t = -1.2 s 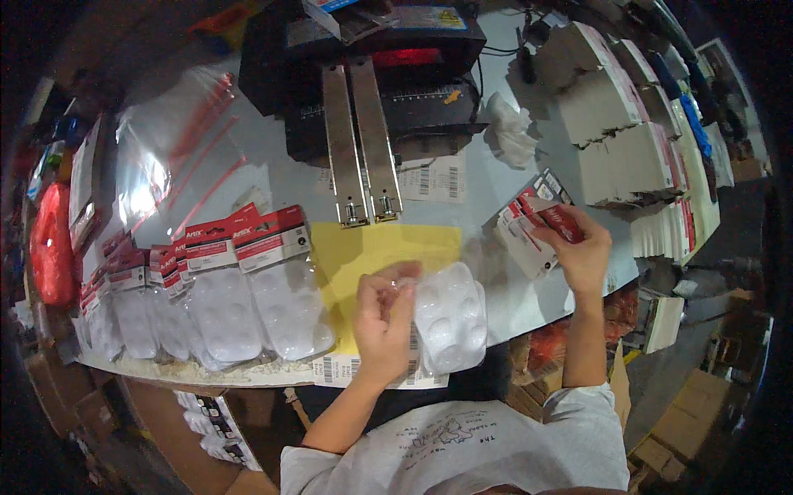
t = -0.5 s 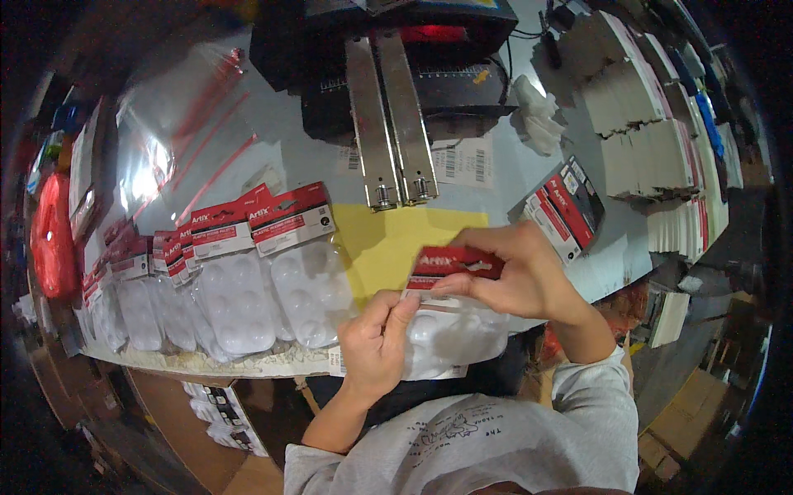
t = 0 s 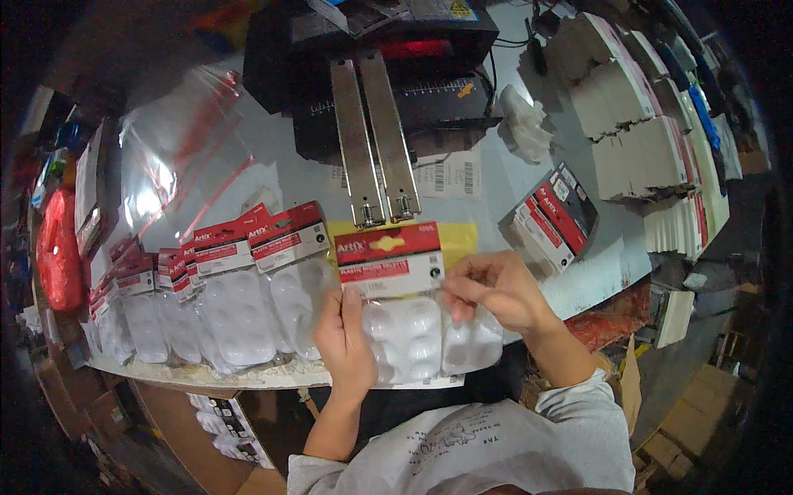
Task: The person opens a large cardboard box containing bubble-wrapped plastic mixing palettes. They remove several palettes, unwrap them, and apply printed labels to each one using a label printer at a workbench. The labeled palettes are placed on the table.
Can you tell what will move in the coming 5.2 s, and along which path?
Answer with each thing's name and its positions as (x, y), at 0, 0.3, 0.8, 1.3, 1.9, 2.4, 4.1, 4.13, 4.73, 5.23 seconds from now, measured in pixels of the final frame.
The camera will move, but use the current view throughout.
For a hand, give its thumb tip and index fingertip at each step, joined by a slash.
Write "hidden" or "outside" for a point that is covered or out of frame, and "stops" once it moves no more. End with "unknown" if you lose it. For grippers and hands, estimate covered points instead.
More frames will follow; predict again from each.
red Artix header card: (389, 260) (365, 208) (372, 201) (302, 229) (262, 238) stops
red Artix header card: (550, 223) (550, 223) (550, 223) (550, 223) (563, 212) (441, 281) (221, 256) stops
red Artix header card: hidden hidden hidden hidden hidden (545, 218) (548, 208) (549, 208) (453, 286) (412, 272)
bagged white mixing palette: (401, 338) (388, 291) (394, 294) (306, 302) (270, 311) (270, 311) hidden hidden hidden hidden
bagged white mixing palette: (471, 337) (471, 337) (471, 337) (471, 337) (465, 322) (426, 356) (249, 319) stops
bagged white mixing palette: hidden hidden hidden hidden hidden (469, 330) (469, 330) (469, 330) (436, 351) (414, 340)
packaged palette with red header: (299, 280) (299, 280) (299, 280) (262, 283) (192, 307) stops
left hand: (352, 288)/(362, 298) (335, 237)/(345, 254) (341, 242)/(348, 250) (321, 293)/(289, 253) (428, 289)/(416, 289) (409, 317)/(414, 319) (274, 275)/(247, 263) (331, 280)/(304, 261) (416, 317)/(413, 316) (371, 303)/(379, 307)
right hand: (449, 280)/(446, 289) (429, 222)/(422, 233) (437, 222)/(428, 226) (540, 222)/(577, 182) (540, 227)/(557, 193) (434, 306)/(454, 273) (534, 230)/(575, 184) (534, 231)/(574, 185) (449, 306)/(460, 267) (470, 293)/(474, 273)

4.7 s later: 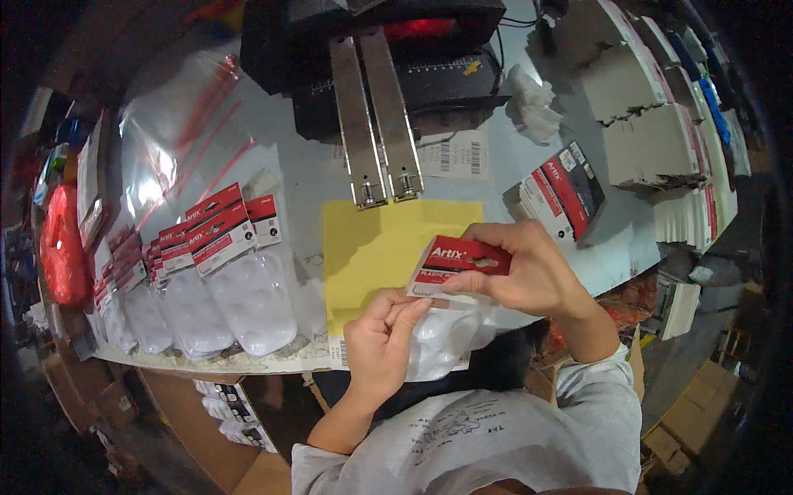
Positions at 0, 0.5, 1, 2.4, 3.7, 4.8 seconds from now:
red Artix header card: (458, 270) (416, 255) (381, 217) (261, 228) (261, 228) hidden
red Artix header card: (558, 198) (558, 198) (558, 198) (465, 261) (383, 228) (244, 219)
bagged white mixing palette: (440, 338) (417, 326) (403, 297) (301, 285) (301, 285) hidden
bagged white mixing palette: (481, 324) (481, 324) (481, 324) (435, 346) (402, 309) (275, 273)
left hand: (421, 301)/(418, 300) (374, 286)/(383, 290) (341, 250)/(353, 257) (409, 307)/(417, 301) (343, 256)/(355, 259) (316, 265)/(289, 231)
right hand: (454, 290)/(466, 249) (477, 277)/(480, 256) (446, 236)/(441, 245) (473, 288)/(478, 241) (444, 243)/(441, 254) (493, 294)/(494, 271)

